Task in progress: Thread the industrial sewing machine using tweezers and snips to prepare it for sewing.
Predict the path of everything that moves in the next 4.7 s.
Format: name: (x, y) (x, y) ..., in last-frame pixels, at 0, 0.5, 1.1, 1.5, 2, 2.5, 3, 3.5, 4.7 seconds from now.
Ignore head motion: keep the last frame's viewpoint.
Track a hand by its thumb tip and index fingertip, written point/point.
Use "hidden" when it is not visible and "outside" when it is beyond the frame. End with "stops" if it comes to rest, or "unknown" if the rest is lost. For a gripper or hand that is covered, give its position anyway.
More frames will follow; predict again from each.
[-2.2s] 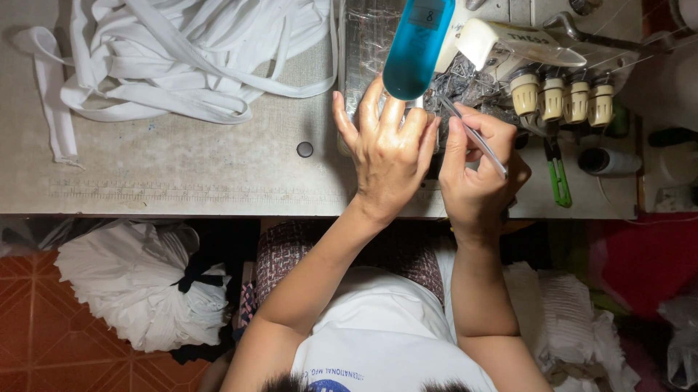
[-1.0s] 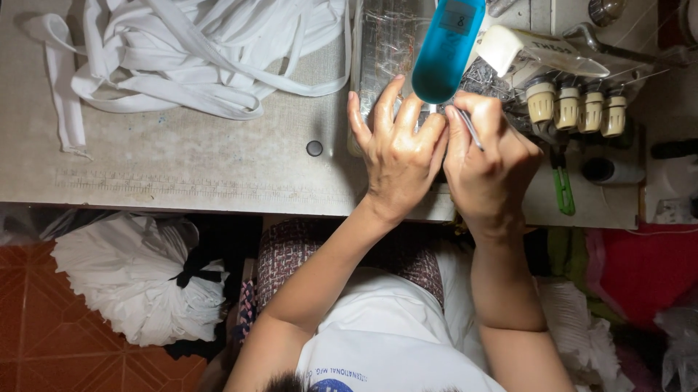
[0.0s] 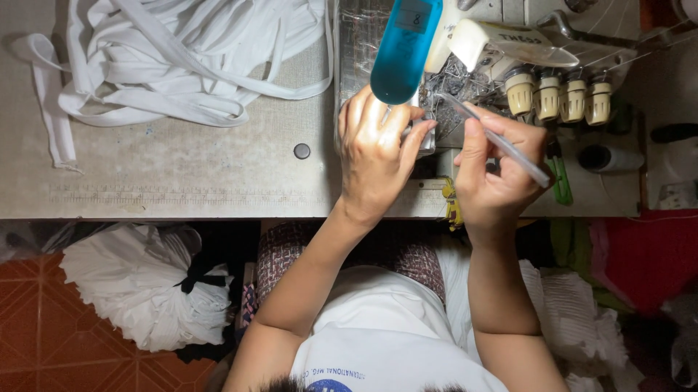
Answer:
metal tweezers: (496, 139) (469, 142) (486, 142) (452, 117) (475, 99) (476, 106) (455, 100) hidden (429, 108)
left hand: (430, 119)/(416, 114) (418, 116)/(412, 111) (414, 116)/(410, 111) (414, 116)/(409, 111) (413, 113)/(408, 115) (412, 113)/(408, 114) (411, 111)/(410, 112) (399, 114)/(398, 110) (402, 113)/(400, 111)
right hand: (477, 122)/(485, 126) (455, 122)/(458, 128) (466, 122)/(476, 124) (435, 96)/(441, 95) (457, 82)/(455, 90) (454, 87)/(459, 90) (446, 86)/(453, 91) (416, 100)/(418, 83) (428, 101)/(428, 94)

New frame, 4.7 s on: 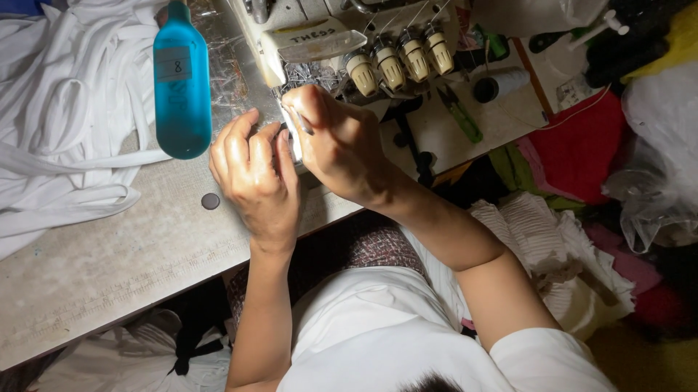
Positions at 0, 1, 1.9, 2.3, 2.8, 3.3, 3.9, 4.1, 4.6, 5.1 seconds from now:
metal tweezers: (299, 117) (341, 145) (344, 148) (343, 148) (340, 143) (328, 111) (336, 96) (339, 97) (346, 100) (370, 113)
left hand: (279, 130)/(277, 130) (283, 133)/(277, 130) (294, 144)/(287, 150) (296, 142)/(286, 139) (293, 141)/(287, 137) (293, 139)/(286, 137) (294, 136)/(290, 137) (295, 135)/(290, 137) (295, 136)/(289, 134) (306, 116)/(285, 107)
right hand: (295, 110)/(290, 105) (322, 131)/(335, 136) (325, 139)/(335, 140) (324, 135)/(332, 140) (323, 130)/(331, 135) (306, 97)/(308, 105) (308, 89)/(321, 98) (303, 97)/(318, 97) (325, 91)/(326, 94) (350, 108)/(360, 105)

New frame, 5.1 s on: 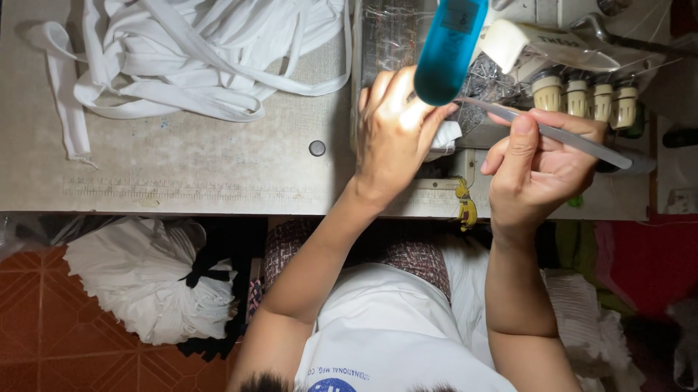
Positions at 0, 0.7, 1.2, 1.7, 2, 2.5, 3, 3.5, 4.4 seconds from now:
metal tweezers: (545, 131) (464, 194) (452, 181) (447, 202) (472, 205) (485, 194) (468, 147) (469, 140) (500, 186)
left hand: (454, 108)/(437, 90) (430, 97)/(427, 99) (425, 96)/(423, 108) (426, 93)/(426, 105) (427, 92)/(421, 104) (420, 102)/(395, 86) (408, 100)/(399, 107) (410, 75)/(408, 86) (268, 71)/(268, 81)
right hand: (529, 118)/(536, 119) (455, 180)/(461, 187) (444, 179)/(446, 179) (439, 192)/(442, 193) (463, 190)/(469, 194) (478, 188)/(487, 188) (471, 147)/(469, 147) (481, 142)/(478, 137) (506, 191)/(508, 188)

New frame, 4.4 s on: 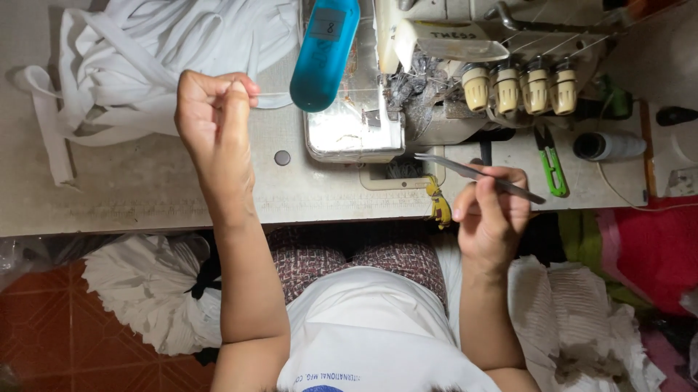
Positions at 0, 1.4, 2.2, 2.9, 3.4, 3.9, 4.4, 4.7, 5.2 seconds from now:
metal tweezers: (480, 176) (540, 126) hidden hidden hidden hidden hidden hidden hidden
green thread snips: (551, 163) hidden (555, 170) (551, 173) (558, 178) (573, 199) (548, 199) (463, 207) (361, 135)
white fabric strip: hidden hidden hidden (364, 62) (364, 62) (334, 50) (307, 39) (259, 48) (250, 78)
left hand: (233, 85)/(233, 94) (263, 196)/(266, 223) (398, 166)/(392, 151) (372, 141)/(378, 117) (373, 118)/(374, 83) (333, 53)/(318, 54) (286, 18)/(281, 24) (226, 35)/(218, 19) (231, 71)/(219, 64)
right hand: (486, 181)/(488, 177) (520, 123)/(529, 133) (545, 180)/(570, 171) (544, 187)/(560, 180) (569, 189)/(566, 189) (550, 191)/(578, 199) (530, 191)/(546, 200) (446, 208)/(462, 181) (356, 124)/(366, 106)

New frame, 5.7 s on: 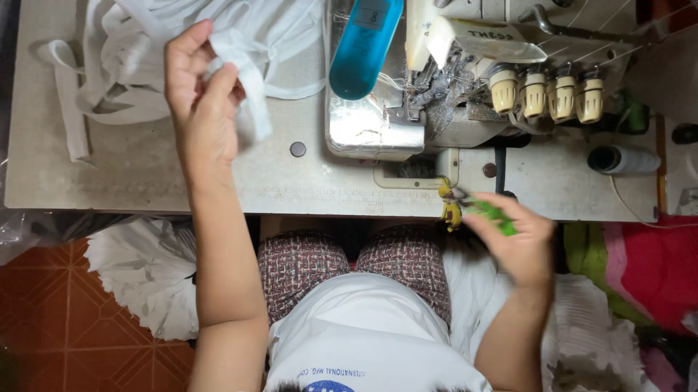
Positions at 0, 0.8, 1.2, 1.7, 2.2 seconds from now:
green thread snips: (486, 211) (556, 179) stops
white fabric strip: (242, 68) (269, 97) stops
left hand: (233, 66)/(210, 29) (382, 74)/(376, 78) (377, 74)/(377, 77) (412, 71)/(405, 80) (409, 106)/(410, 111)
right hand: (467, 218)/(474, 194) (608, 39)/(598, 30) (581, 78)/(596, 49) (583, 62)/(581, 52) (635, 145)/(617, 145)

